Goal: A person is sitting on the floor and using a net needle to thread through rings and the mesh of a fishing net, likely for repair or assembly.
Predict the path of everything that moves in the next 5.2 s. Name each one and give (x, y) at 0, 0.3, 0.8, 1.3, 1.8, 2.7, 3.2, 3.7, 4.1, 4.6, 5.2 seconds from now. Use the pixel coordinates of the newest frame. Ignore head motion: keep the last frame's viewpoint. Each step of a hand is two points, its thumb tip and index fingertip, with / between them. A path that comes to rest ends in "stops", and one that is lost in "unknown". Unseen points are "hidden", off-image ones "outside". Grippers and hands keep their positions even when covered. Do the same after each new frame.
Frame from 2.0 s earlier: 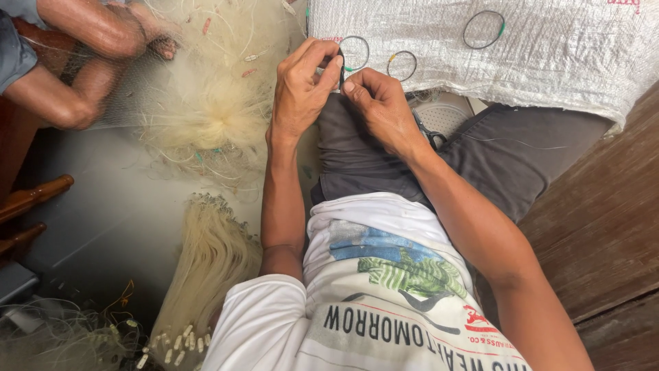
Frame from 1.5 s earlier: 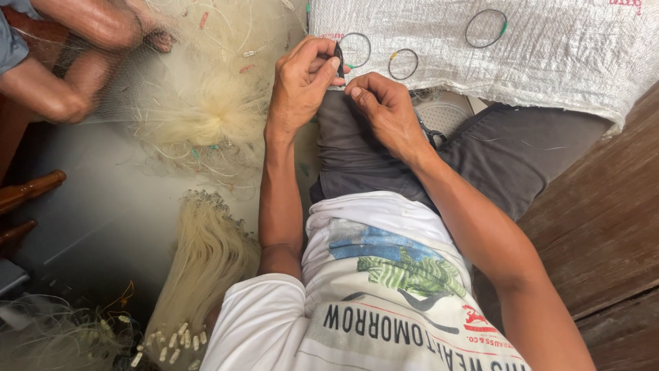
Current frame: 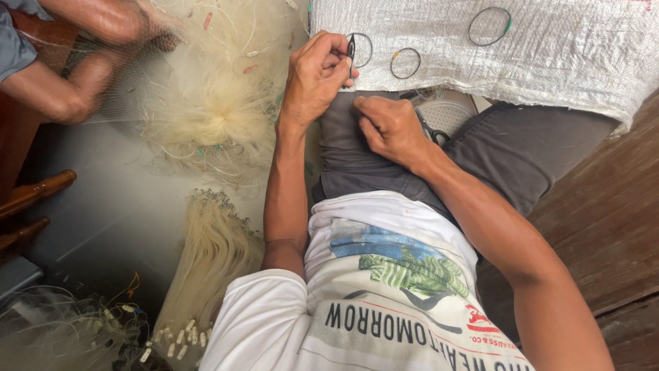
black net needle: (351, 54) (340, 48) (346, 53) (364, 61) (379, 76) (326, 30) (300, 44) (359, 81) (360, 55) (303, 47) (349, 48)
left hand: (348, 64)/(349, 55) (337, 51)/(332, 38) (341, 52)/(339, 35) (366, 73)/(381, 44) (369, 82)/(379, 72) (323, 23)/(344, 4) (288, 22)/outside (351, 80)/(363, 71) (356, 60)/(350, 70) (299, 34)/(318, 21) (337, 49)/(365, 36)
right hand: (365, 118)/(354, 106) (365, 107)/(355, 97) (373, 100)/(364, 88) (388, 96)/(379, 89) (394, 69)/(393, 61) (344, 110)/(325, 88) (353, 115)/(335, 98) (384, 69)/(376, 67) (381, 61)/(378, 61) (328, 146)/(312, 129) (375, 83)/(360, 86)

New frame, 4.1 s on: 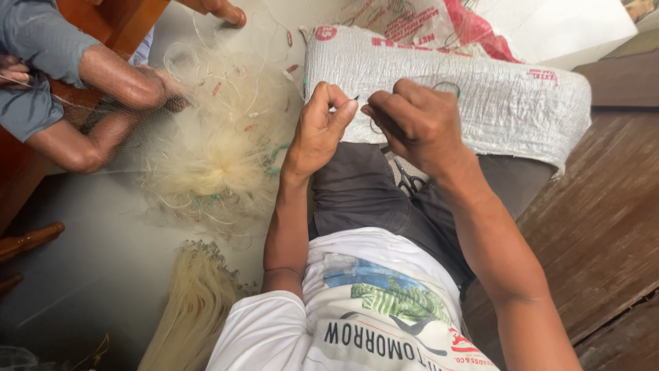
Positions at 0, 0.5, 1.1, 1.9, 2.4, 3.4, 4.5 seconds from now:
black net needle: (354, 99) (311, 93) (345, 95) hidden hidden (313, 98) (350, 111)
left hand: (352, 102)/(346, 110) (309, 83)/(323, 76) (336, 95)/(358, 87) (349, 97)/(342, 108) (367, 120)/(352, 108) (308, 66)/(309, 80) (344, 102)/(357, 93)
right hand: (371, 101)/(369, 102) (328, 166)/(316, 152) (366, 118)/(355, 120) (357, 107)/(354, 103) (382, 85)/(374, 80) (358, 136)/(348, 131) (366, 102)/(360, 103)

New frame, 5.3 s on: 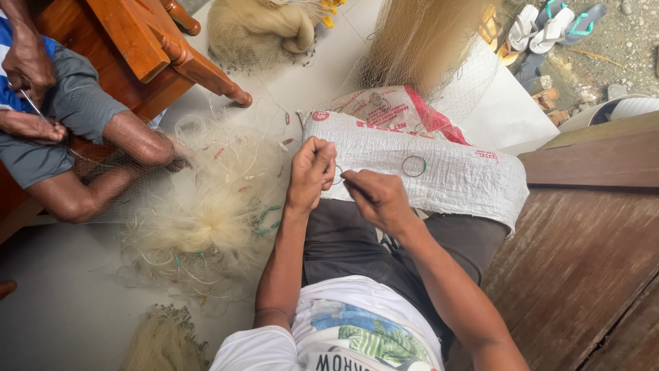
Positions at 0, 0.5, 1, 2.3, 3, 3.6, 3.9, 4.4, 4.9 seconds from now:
black net needle: (334, 161) (324, 154) (355, 172) (315, 153) (374, 153) (356, 139) (347, 131) (350, 131) (376, 158)
left hand: (331, 145)/(331, 153) (322, 143)/(337, 137) (348, 165)/(362, 161) (307, 137)/(323, 133) (371, 147)/(378, 146) (364, 137)/(360, 143) (348, 123)/(359, 118) (346, 131)/(359, 116) (370, 156)/(380, 153)
right hand: (351, 183)/(342, 180) (338, 194)/(329, 188) (371, 166)/(369, 163) (341, 202)/(333, 198) (387, 147)/(387, 147) (381, 157)/(378, 155) (356, 179)/(351, 176) (372, 180)/(369, 175) (389, 157)/(390, 155)

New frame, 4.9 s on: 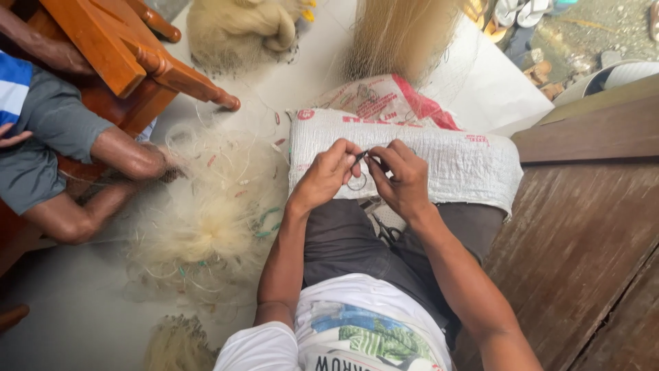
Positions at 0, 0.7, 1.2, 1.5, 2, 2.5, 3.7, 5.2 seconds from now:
black net needle: (357, 158) (345, 152) (334, 147) (323, 149) (359, 157) (359, 156) (362, 157) (333, 140)
left hand: (351, 157)/(360, 153) (351, 169)/(342, 174) (335, 137)/(342, 132) (324, 136)/(331, 112) (350, 157)/(367, 145) (359, 161)/(352, 164) (356, 152)/(373, 144) (333, 132)/(342, 122)
right hand: (368, 156)/(368, 154) (366, 173)/(367, 166) (344, 193)/(334, 188) (344, 191)/(337, 188) (365, 162)/(363, 160) (368, 158)/(366, 158) (378, 149)/(379, 150) (343, 198)/(337, 194)

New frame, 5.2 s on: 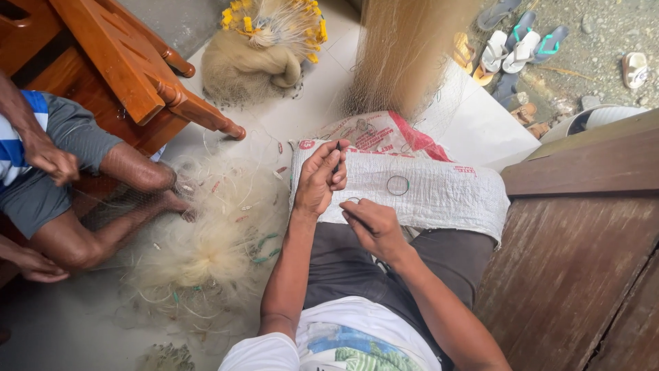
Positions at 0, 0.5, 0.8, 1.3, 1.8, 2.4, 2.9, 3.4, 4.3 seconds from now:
black net needle: (337, 159) (331, 168) (353, 181) (362, 187) (331, 155) (325, 183) (338, 191) (364, 195) (329, 169)
left hand: (337, 151)/(345, 142) (331, 154)/(347, 145) (349, 178)/(363, 174) (364, 191)/(359, 187) (334, 160)/(342, 145) (324, 171)/(333, 151) (334, 185)/(351, 180) (357, 196)/(358, 196) (327, 157)/(342, 152)
right hand: (345, 211)/(339, 207) (352, 207)/(346, 204) (368, 186)/(361, 184) (372, 182)/(372, 182) (342, 208)/(338, 202) (340, 214)/(334, 210) (338, 215)/(337, 215) (368, 194)/(373, 195) (341, 211)/(332, 205)

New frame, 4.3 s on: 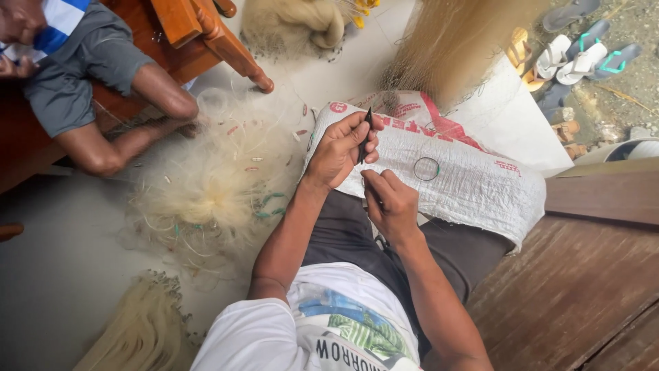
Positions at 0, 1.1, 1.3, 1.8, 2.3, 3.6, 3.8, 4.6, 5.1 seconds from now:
black net needle: (364, 135) (373, 151) (380, 153) (378, 150) (344, 136) (385, 159) (386, 163) (369, 134) (353, 136)
left hand: (366, 122)/(381, 121) (365, 147)/(378, 140) (370, 153)/(378, 150) (378, 152)/(366, 158) (348, 125)/(363, 122) (377, 156)/(388, 152) (382, 157)/(388, 157) (369, 125)/(376, 124) (351, 115)/(362, 116)
right hand: (367, 180)/(359, 173) (379, 161)/(376, 159) (387, 153)/(386, 151) (389, 153)/(388, 148) (344, 182)/(337, 176) (407, 158)/(403, 156) (407, 153)/(405, 153) (376, 173)/(369, 172) (368, 176)/(358, 172)

